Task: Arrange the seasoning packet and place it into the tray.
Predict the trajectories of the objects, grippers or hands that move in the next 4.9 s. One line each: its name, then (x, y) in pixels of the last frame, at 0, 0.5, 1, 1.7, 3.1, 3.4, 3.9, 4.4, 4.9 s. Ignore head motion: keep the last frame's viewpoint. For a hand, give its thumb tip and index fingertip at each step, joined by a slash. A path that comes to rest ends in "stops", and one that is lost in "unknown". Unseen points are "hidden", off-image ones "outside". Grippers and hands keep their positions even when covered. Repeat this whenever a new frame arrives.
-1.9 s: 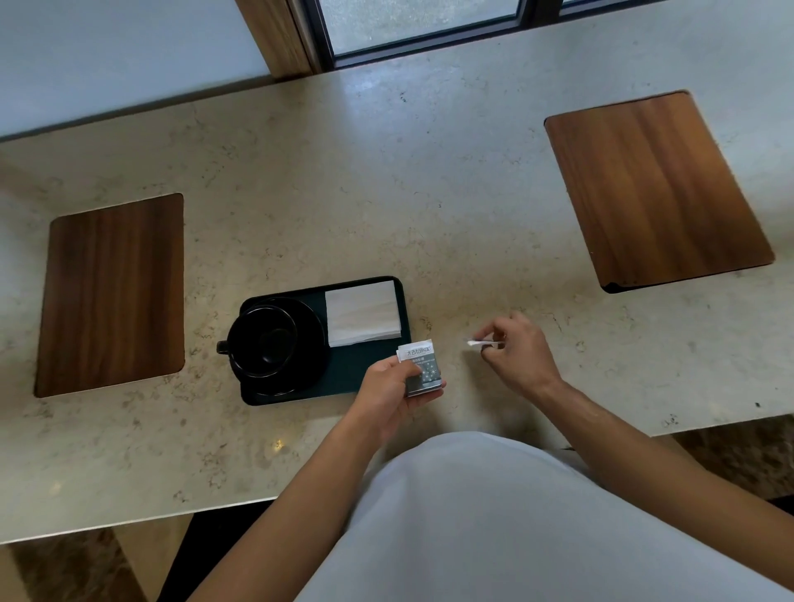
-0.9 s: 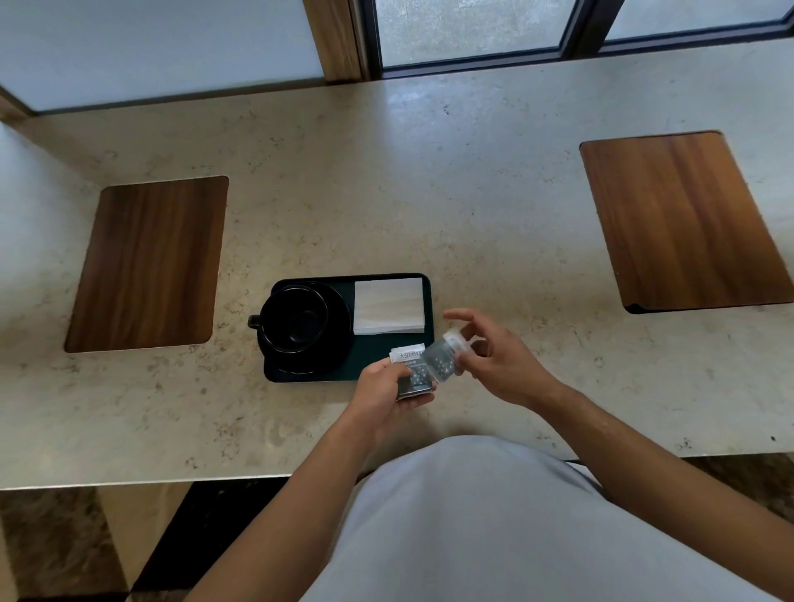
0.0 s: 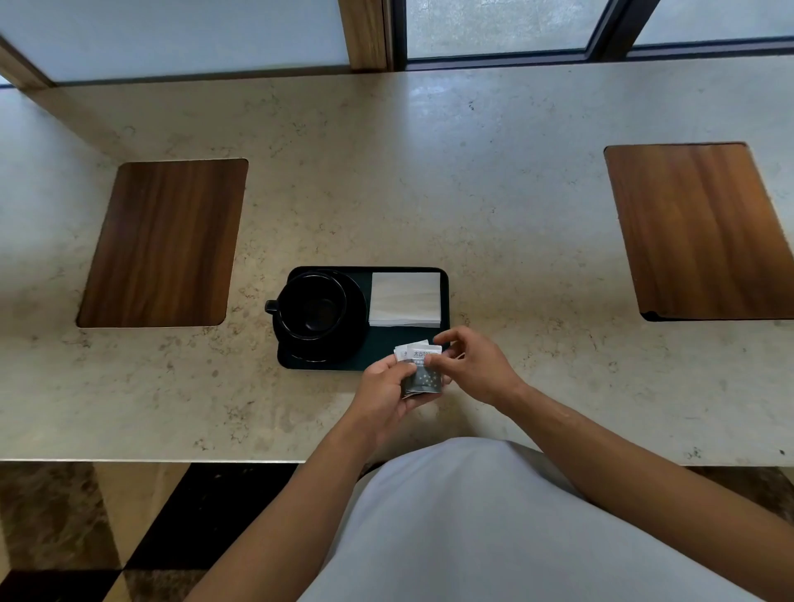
stack of grey-and-white seasoning packets: (418, 369) (416, 368) (405, 355) (412, 342) (416, 345) (400, 343) stops
single grey-and-white seasoning packet: (424, 369) (424, 368) (418, 358) (424, 347) (429, 349) hidden hidden hidden hidden
left hand: (413, 368)/(426, 357) (404, 366)/(419, 356) (390, 358)/(405, 350) (402, 347)/(412, 339) (388, 350)/(389, 340) (356, 367)/(359, 356) (287, 349)/(290, 340) (274, 320)/(276, 312) (277, 322)/(283, 314)
right hand: (427, 355)/(434, 341) (426, 356)/(427, 349) (420, 347)/(424, 352) (427, 336)/(432, 345) (437, 341)/(441, 337) (425, 334)/(419, 330) (378, 313)/(374, 302) (367, 309)/(370, 291) (368, 310)/(368, 294)

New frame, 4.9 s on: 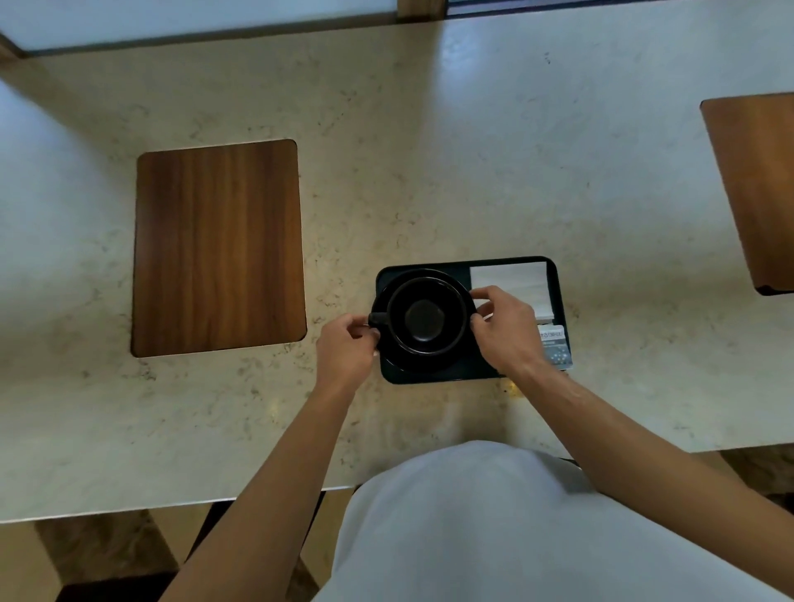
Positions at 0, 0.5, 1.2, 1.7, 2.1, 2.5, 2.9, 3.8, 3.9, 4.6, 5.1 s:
stack of grey-and-white seasoning packets: (552, 346) (552, 346) (552, 346) (552, 346) (552, 346) (552, 346) (552, 346) (547, 349) (548, 348) (533, 350) (530, 348)
left hand: (372, 333)/(376, 323) (396, 378)/(398, 348) (388, 345)/(388, 321) (382, 323)/(391, 303) (386, 313)/(391, 295) (389, 309)/(388, 290) (449, 337)/(457, 317) (532, 381)/(536, 353) (533, 379)/(533, 352) (522, 394)/(518, 359) (532, 400)/(531, 360)
right hand: (477, 311)/(471, 293) (461, 268)/(432, 272) (470, 278)/(449, 293) (481, 299)/(463, 313) (479, 308)/(467, 321) (481, 311)/(469, 315) (521, 326)/(515, 323) (552, 345)/(552, 324) (553, 345)/(553, 323) (545, 347)/(546, 324) (544, 346)/(546, 325)

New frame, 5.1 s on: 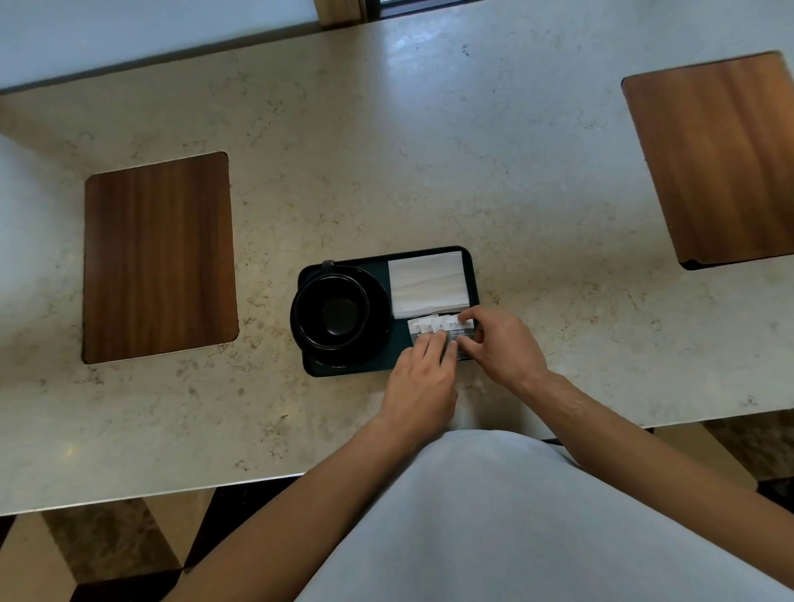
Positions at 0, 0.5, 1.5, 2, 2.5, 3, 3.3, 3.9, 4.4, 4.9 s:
stack of grey-and-white seasoning packets: (442, 335) (422, 338) stops
left hand: (444, 386)/(448, 347) (426, 382)/(427, 343) (414, 380)/(425, 351) (422, 362)/(429, 339) (409, 273)/(412, 262) (419, 295)/(420, 266) (424, 300)/(423, 265) (421, 297)/(423, 267) (410, 299)/(414, 272) (412, 298)/(415, 273)
right hand: (459, 333)/(463, 312) (438, 336)/(444, 315) (437, 337)/(441, 316) (452, 306)/(450, 297) (458, 276)/(456, 266) (452, 278)/(451, 253) (451, 288)/(449, 253) (460, 297)/(462, 250) (454, 298)/(455, 250) (456, 299)/(456, 251)

